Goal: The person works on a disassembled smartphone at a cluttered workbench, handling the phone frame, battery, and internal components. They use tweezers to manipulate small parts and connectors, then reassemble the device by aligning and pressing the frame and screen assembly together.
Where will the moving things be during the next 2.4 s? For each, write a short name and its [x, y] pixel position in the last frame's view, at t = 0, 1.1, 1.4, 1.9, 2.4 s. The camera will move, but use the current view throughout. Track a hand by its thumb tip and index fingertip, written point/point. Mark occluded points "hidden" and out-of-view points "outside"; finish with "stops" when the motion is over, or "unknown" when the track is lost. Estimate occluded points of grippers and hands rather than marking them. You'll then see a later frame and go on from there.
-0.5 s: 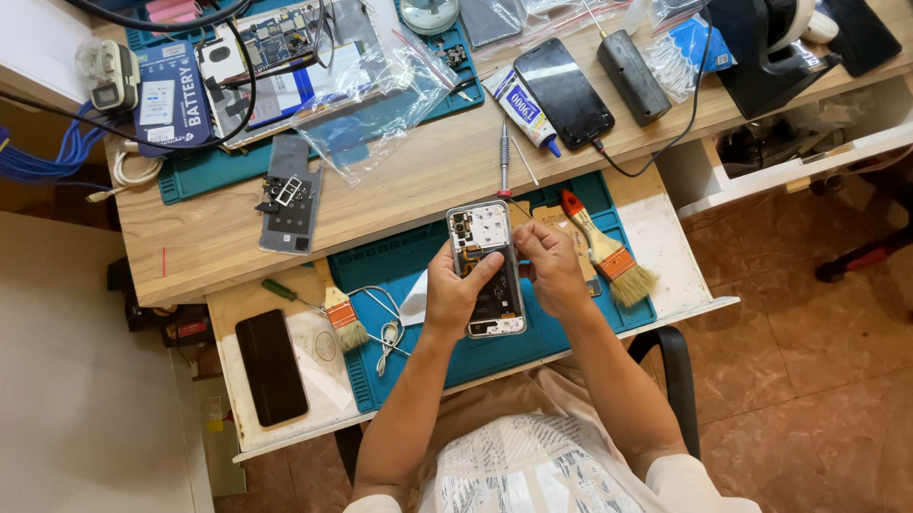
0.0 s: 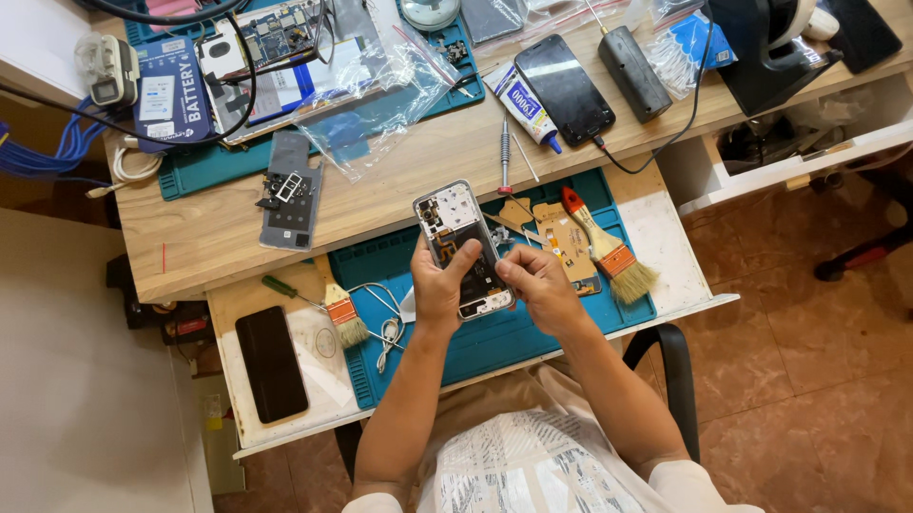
disassembled smartphone: [464, 252] [436, 218] [439, 219] [437, 216] [453, 223]
left hand: [476, 251]/[460, 236] [398, 219]/[452, 197] [414, 221]/[460, 209] [428, 223]/[432, 204] [435, 223]/[423, 220]
right hand: [499, 270]/[502, 288] [487, 276]/[504, 240] [493, 257]/[495, 249] [494, 251]/[491, 240] [488, 261]/[492, 246]

